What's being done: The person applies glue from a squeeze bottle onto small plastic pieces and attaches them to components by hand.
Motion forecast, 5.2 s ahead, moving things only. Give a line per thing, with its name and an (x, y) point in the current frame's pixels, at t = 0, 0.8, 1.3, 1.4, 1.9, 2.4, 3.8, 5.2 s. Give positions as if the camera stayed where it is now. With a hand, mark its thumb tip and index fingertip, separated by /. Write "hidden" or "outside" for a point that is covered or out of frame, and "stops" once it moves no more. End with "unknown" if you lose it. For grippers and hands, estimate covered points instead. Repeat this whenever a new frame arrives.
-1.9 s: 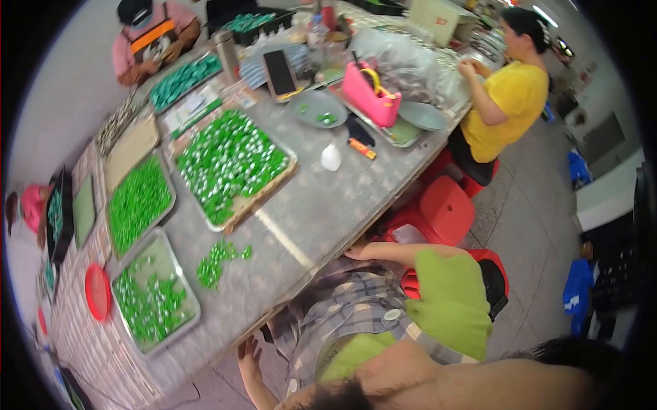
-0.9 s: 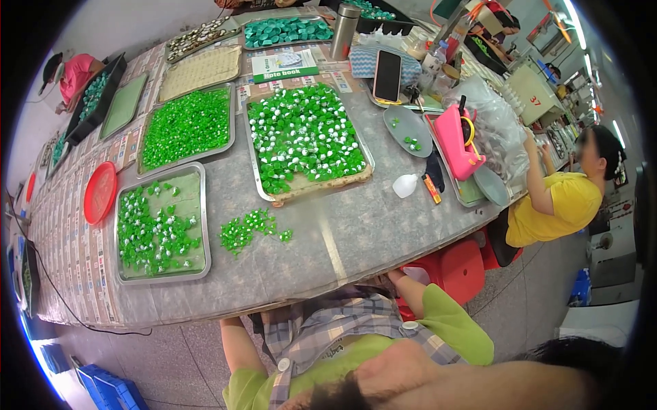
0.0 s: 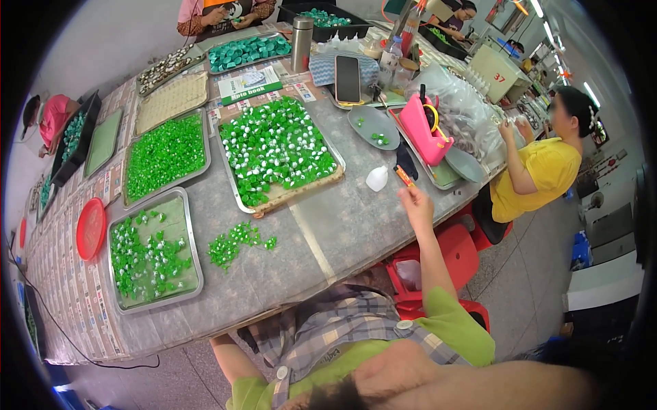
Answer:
orange lighter: (406, 178) (406, 175) (397, 172) (397, 171) (398, 171) (412, 180) (417, 188) (417, 188)
small green plastic piece: hidden hidden hidden hidden hidden hidden (271, 245) (255, 241)
left hand: (199, 302)/(202, 298) (198, 316)/(201, 311) (202, 310)/(206, 306) (201, 311)/(205, 306) (199, 313)/(202, 308) (200, 325)/(204, 319) (263, 242)/(259, 240) (266, 239)/(261, 235)
right hand: (402, 192)/(401, 193) (397, 170)/(407, 169) (392, 168)/(399, 173) (392, 168)/(399, 173) (392, 168)/(399, 173) (409, 179)/(415, 176) (372, 179)/(382, 173) (371, 177)/(380, 175)

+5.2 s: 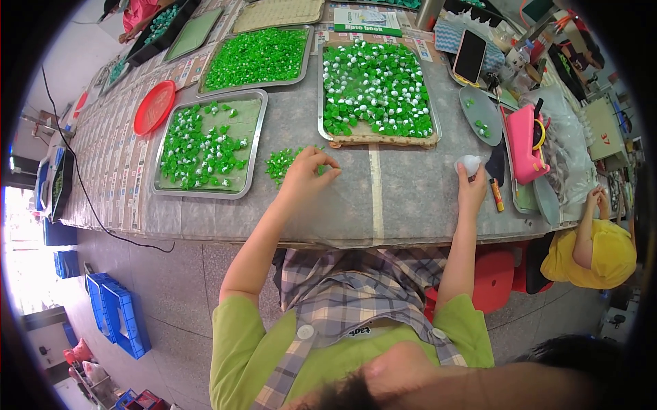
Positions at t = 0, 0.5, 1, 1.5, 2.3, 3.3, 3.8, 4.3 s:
white squeeze glue bottle: (469, 165) (476, 167) (476, 166) (481, 167) (478, 170) (385, 179) stops
small green plastic piece: (322, 169) (341, 175) (342, 176) (342, 178) (345, 177) (340, 180) (336, 182) (331, 178)
left hand: (334, 172)/(331, 167) (337, 170)/(344, 167) (337, 187)/(339, 182) (337, 178)/(338, 172) (338, 177)/(339, 174) (334, 180)/(334, 176) (332, 180)/(332, 177) (325, 179)/(325, 175)
right hand: (461, 163)/(470, 165) (469, 165)/(479, 165) (470, 166)/(475, 166) (464, 166)/(475, 164) (459, 167)/(469, 166) (367, 189)/(367, 172) (369, 190)/(377, 175) (372, 185)/(374, 174)

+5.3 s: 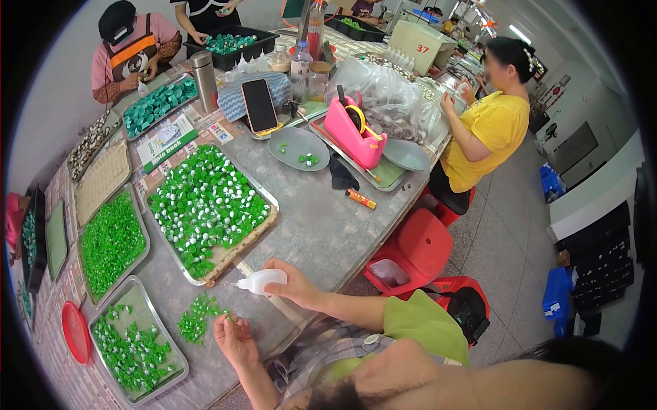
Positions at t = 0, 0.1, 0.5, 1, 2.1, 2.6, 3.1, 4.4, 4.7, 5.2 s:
white squeeze glue bottle: (265, 282) (266, 281) (266, 288) (283, 278) (277, 293) (276, 293) (279, 289) (294, 233) (310, 197) (293, 206)
small green plastic piece: (228, 315) (229, 313) (232, 320) (245, 313) (249, 313) (249, 314) (246, 313) hidden hidden (233, 315)
left hand: (227, 321)/(224, 316) (228, 319)/(225, 314) (228, 326)/(226, 319) (238, 316)/(240, 310) (241, 316)/(244, 314) (239, 316)/(245, 313) (237, 316)/(245, 316) (236, 318)/(235, 312) (230, 316)/(231, 313) (227, 318)/(226, 315)
right hand: (266, 287)/(264, 278) (266, 286)/(265, 275) (266, 294)/(265, 281) (288, 285)/(289, 262) (284, 299)/(284, 274) (283, 298)/(283, 274) (285, 294)/(285, 271) (296, 233)/(301, 220) (311, 198)/(312, 188) (276, 208)/(274, 198)

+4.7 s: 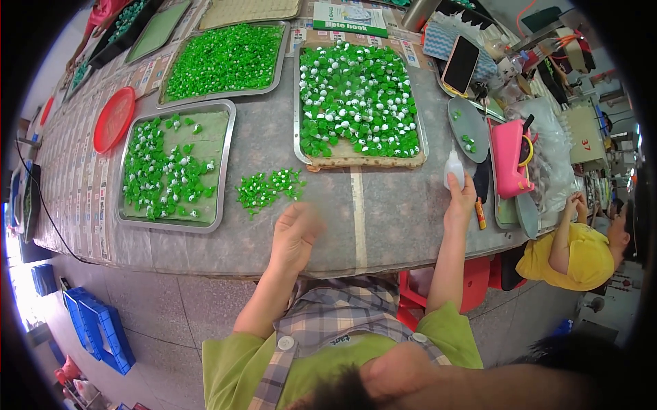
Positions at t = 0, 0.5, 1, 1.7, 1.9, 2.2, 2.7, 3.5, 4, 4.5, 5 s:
small green plastic piece: hidden (311, 211) (311, 215) (339, 218) (339, 218) (342, 220) (349, 220) (358, 221) (356, 219) (347, 218) (350, 217)
white and green plastic component: hidden hidden (384, 144) (348, 217) (347, 218) (347, 219) (353, 222) (362, 221) (359, 220) (351, 219) (353, 218)
left hand: (308, 209)/(309, 207) (303, 209)/(303, 206) (304, 212)/(305, 209) (334, 217)/(336, 216) (335, 218)/(335, 218) (335, 222)/(336, 218) (343, 226)/(344, 220) (351, 228)/(357, 215) (347, 224)/(351, 216) stops
right hand: (452, 173)/(456, 166) (429, 157)/(435, 148) (387, 148)/(388, 142) (350, 224)/(349, 209) (349, 224)/(349, 210) (353, 223)/(350, 211) (361, 223)/(356, 215) (370, 219)/(362, 215) (367, 217)/(359, 215) (361, 214)/(353, 215) (361, 215)/(355, 217)

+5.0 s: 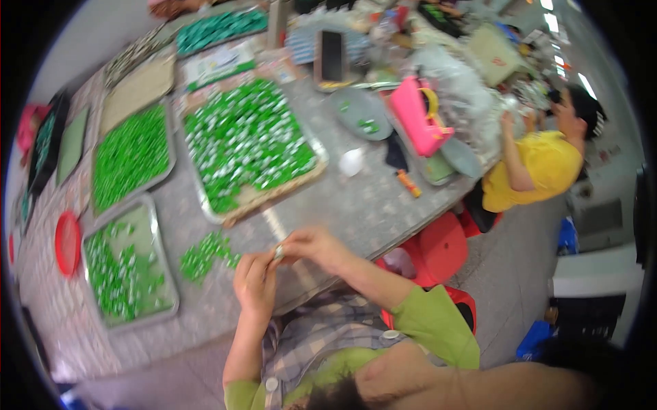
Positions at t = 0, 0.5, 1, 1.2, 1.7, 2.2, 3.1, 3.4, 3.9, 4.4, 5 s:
white squeeze glue bottle: (352, 162) (352, 162) (352, 162) (355, 159) (357, 160) (284, 239) (287, 240) (298, 238) (312, 236) (294, 256) (289, 257)
small green plastic piece: (276, 252) (276, 249) (153, 277) hidden hidden hidden hidden hidden hidden hidden hidden
white and green plastic component: (279, 251) (279, 246) (154, 274) hidden hidden hidden hidden hidden hidden hidden hidden
left hand: (274, 259)/(272, 252) (273, 256)/(271, 245) (158, 282)/(151, 280) (198, 273)/(193, 270) (231, 266)/(226, 264) (245, 263)/(242, 260) (236, 264)/(237, 259) (234, 264)/(236, 258) (249, 260)/(250, 254) stops
right hand: (285, 245)/(282, 249) (286, 242)/(279, 241) (370, 176)/(374, 168) (366, 162)/(381, 145) (355, 162)/(361, 151) (285, 252)/(280, 234) (286, 252)/(281, 231) (295, 246)/(301, 230) (317, 244)/(326, 218) (311, 260)/(314, 232) (304, 259)/(311, 231)

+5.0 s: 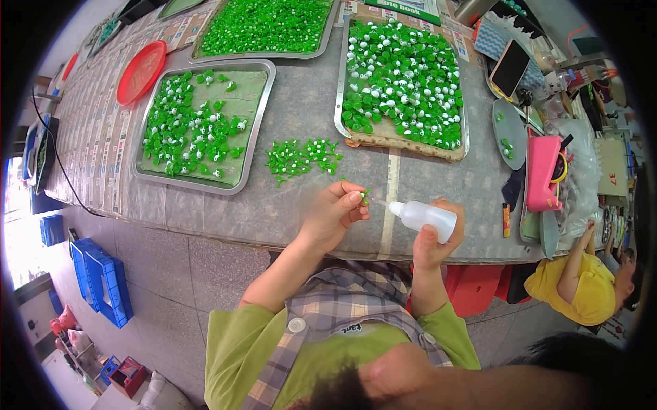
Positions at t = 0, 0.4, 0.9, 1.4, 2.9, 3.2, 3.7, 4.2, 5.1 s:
white squeeze glue bottle: (426, 219) (434, 219) (438, 221) (429, 219) (484, 172) stops
small green plastic piece: (364, 196) (364, 194) (364, 194) (362, 192) (347, 185) (348, 187) (360, 197) (371, 198) (377, 202)
white and green plastic component: hidden hidden hidden hidden (401, 115) (411, 161) (384, 199) (382, 200) (381, 204)
left hand: (354, 191)/(360, 191) (354, 189)/(359, 193) (354, 191)/(358, 190) (353, 190)/(357, 184) (340, 186)/(341, 181) (342, 184)/(345, 181) (356, 194)/(357, 190) (363, 197)/(366, 192) (370, 207)/(370, 203)
right hand: (426, 228)/(437, 206) (438, 229)/(441, 209) (445, 234)/(444, 211) (432, 228)/(440, 207) (405, 113)/(414, 111) (417, 162)/(412, 153) (387, 203)/(382, 187) (387, 207)/(384, 191) (386, 211)/(385, 197)

